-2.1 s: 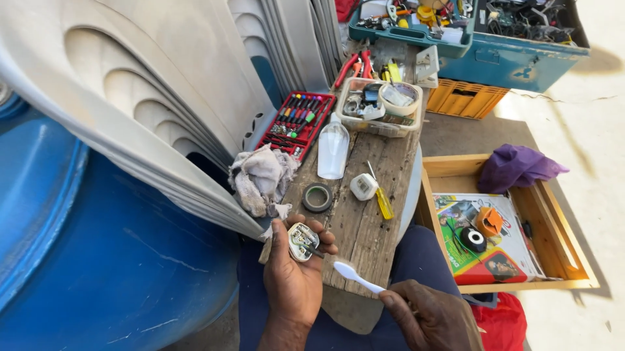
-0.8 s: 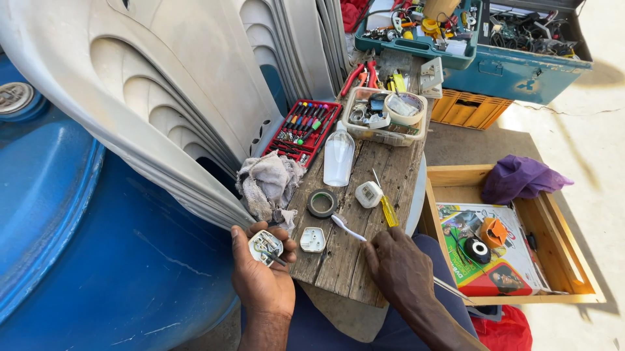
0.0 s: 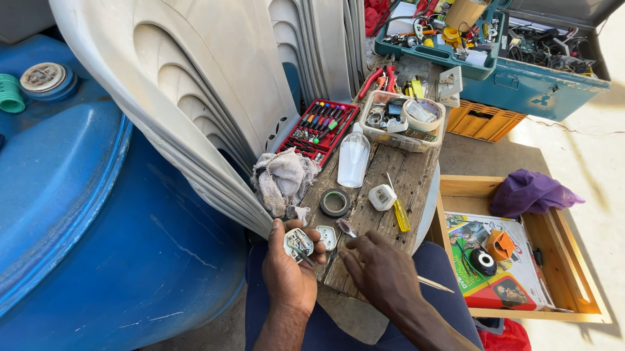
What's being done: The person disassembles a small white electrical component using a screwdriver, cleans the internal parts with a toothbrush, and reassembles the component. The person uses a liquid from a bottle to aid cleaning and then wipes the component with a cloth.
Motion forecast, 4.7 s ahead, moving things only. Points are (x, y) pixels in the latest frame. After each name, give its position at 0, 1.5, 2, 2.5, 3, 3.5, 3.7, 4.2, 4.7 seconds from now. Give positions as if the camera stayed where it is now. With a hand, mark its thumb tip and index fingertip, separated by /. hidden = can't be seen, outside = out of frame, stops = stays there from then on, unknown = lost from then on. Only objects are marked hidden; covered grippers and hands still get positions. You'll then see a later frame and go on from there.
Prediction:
plug base with metal pins: (298, 244) (332, 265) (341, 268) (345, 272) (339, 251) (341, 254) stops
cream plug cover: (326, 237) (348, 240) (360, 244) (369, 256) (361, 257) (358, 256) stops
long screwdriver with clear handle: (428, 282) (409, 304) (402, 259) (398, 266) (400, 275) (396, 283) stops
left hand: (277, 223)/(300, 224) (341, 240)/(340, 246) (351, 244)/(351, 249) (356, 243)/(359, 254) (298, 237)/(341, 231) (316, 251)/(353, 238) (314, 251)/(353, 239) (317, 256)/(354, 238) (318, 259)/(354, 240)
right hand: (340, 252)/(346, 246) (355, 240)/(353, 259) (375, 254)/(370, 222) (376, 272)/(364, 235) (357, 275)/(365, 255) (354, 277)/(360, 239) (350, 276)/(357, 242) stops

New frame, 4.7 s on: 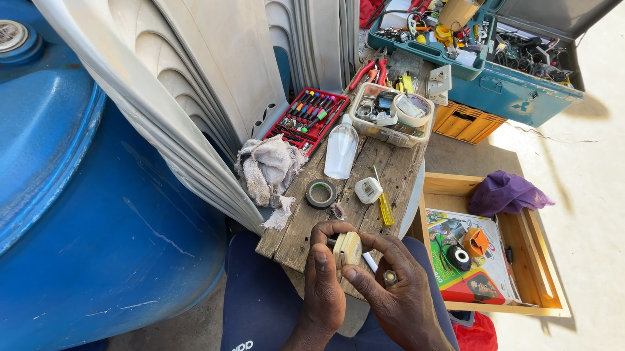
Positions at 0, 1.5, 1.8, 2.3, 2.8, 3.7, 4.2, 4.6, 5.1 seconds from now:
plug base with metal pins: (339, 251) (346, 247) (343, 248) (342, 256) (351, 258) (356, 268) (350, 274) (359, 278) (353, 267)
cream plug cover: (351, 250) (362, 247) (358, 247) (352, 258) (359, 267) hidden hidden hidden hidden
long screwdriver with clear handle: (390, 278) (390, 296) (389, 294) (391, 285) (407, 285) (414, 306) (476, 293) (466, 276) (502, 279)
left hand: (316, 252)/(350, 234) (327, 246)/(352, 231) (327, 247)/(350, 231) (365, 263)/(357, 238) (368, 277)/(372, 243) (335, 241)/(364, 255) (345, 244)/(362, 261) (357, 247)/(373, 265) (340, 234)/(365, 258)
right hand: (347, 268)/(354, 239) (366, 264)/(360, 235) (357, 266)/(356, 238) (351, 279)/(361, 255) (361, 280)/(366, 268) (353, 296)/(352, 285) (537, 258)/(525, 266) (608, 254)/(539, 287) (458, 263)/(452, 243)

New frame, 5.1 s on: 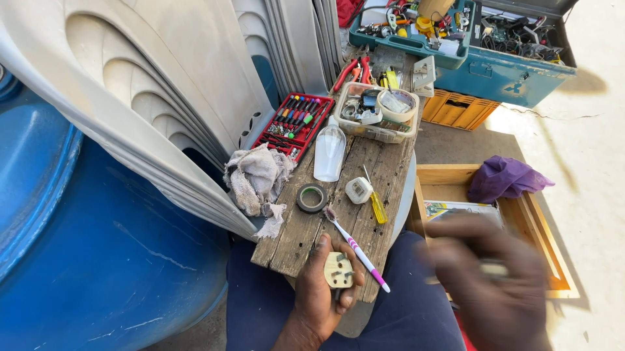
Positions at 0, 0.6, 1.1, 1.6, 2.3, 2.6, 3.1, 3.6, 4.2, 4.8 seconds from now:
plug base with metal pins: (339, 270) (344, 277) (344, 274) (351, 262) (338, 261) (324, 260) (314, 258) (318, 255) (322, 253) (323, 252)
long screwdriver with clear handle: (469, 273) (427, 283) (366, 284) (372, 273) (373, 268) (396, 260) hidden hidden (382, 242) (372, 235)
left hand: (324, 238)/(351, 260) (323, 239)/(352, 250) (327, 241)/(344, 247) (327, 238)/(308, 231) (320, 246)/(350, 238) (318, 248)/(321, 240) (299, 244)/(319, 235) (302, 240)/(320, 232) (313, 240)/(322, 233) (311, 238)/(325, 233)
right hand: (426, 261)/(420, 240) (335, 300)/(330, 254) (339, 295)/(331, 249) (341, 283)/(343, 246) (349, 279)/(328, 245) (365, 258)/(363, 228) (411, 312)/(406, 316) (566, 287)/(541, 282) (359, 255)/(365, 234) (349, 246)/(352, 232)

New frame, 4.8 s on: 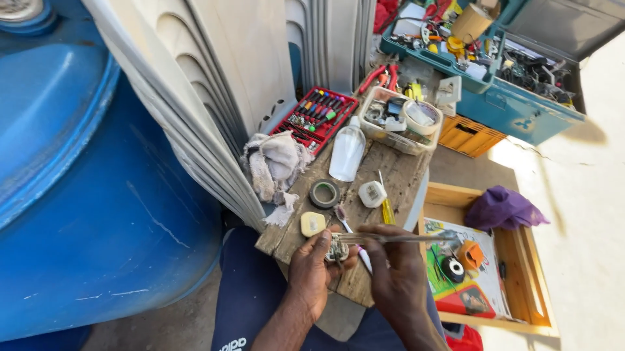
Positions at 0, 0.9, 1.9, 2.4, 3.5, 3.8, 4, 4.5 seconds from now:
plug base with metal pins: (337, 248) (339, 254) (325, 263) (325, 268) (350, 259) (346, 260) (340, 261) (336, 261)
long screwdriver with clear handle: (395, 238) (402, 247) (379, 245) (355, 252) (369, 253) (370, 256) (372, 254) (361, 254)
left hand: (329, 232)/(340, 229) (329, 234)/(341, 231) (322, 234)/(331, 247) (325, 240)/(353, 235) (348, 252)/(355, 251) (339, 249)/(354, 251) (330, 242)/(352, 250) (323, 239)/(350, 247)
right hand: (370, 244)/(375, 231) (358, 247)/(360, 234) (361, 254)/(351, 252) (341, 262)/(332, 265) (351, 259)/(351, 268) (347, 258)/(356, 269) (347, 260)/(347, 267) (343, 262)/(344, 266)

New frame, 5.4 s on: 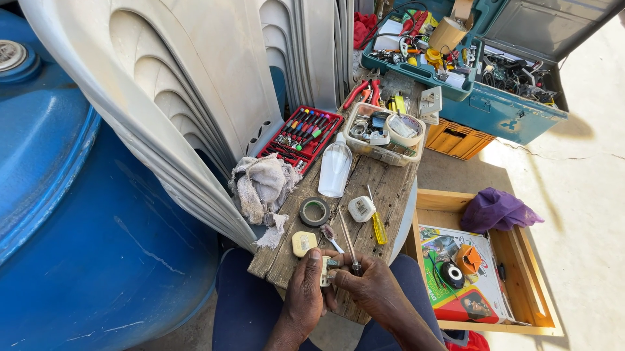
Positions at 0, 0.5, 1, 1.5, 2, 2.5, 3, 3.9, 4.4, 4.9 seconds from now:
right hand: (325, 271)/(314, 256) (332, 273)/(324, 263) (335, 272)/(337, 274) (335, 270)/(338, 280) (339, 276)/(329, 264) (335, 269)/(339, 278) (331, 278)/(321, 259) (334, 271)/(338, 277) (333, 271)/(338, 277) (334, 271)/(336, 271)

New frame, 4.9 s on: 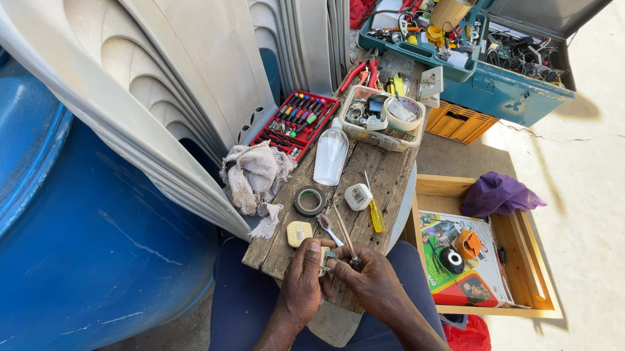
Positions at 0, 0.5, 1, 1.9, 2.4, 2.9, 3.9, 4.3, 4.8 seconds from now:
plug base with metal pins: (326, 260) (321, 260) (315, 258) (316, 248) (312, 238) (341, 249) (350, 252) (341, 255) (333, 209)
long screwdriver with clear handle: (353, 256) (364, 259) (379, 265) (394, 266) (393, 262) (397, 262) (393, 272) (365, 262) (347, 201)
left hand: (314, 244)/(334, 249) (310, 241)/(334, 246) (302, 238)/(330, 243) (310, 241)/(321, 225) (313, 234)/(314, 217) (353, 254)/(336, 225) (360, 277)/(366, 264) (322, 252)/(323, 247) (319, 243)/(319, 239)
right hand: (331, 263)/(333, 262) (342, 260)/(340, 260) (359, 256)/(343, 254) (367, 261)/(368, 263) (366, 261)/(366, 264) (370, 260)/(369, 262) (368, 272)/(365, 283) (357, 266)/(350, 250) (338, 208)/(339, 204)

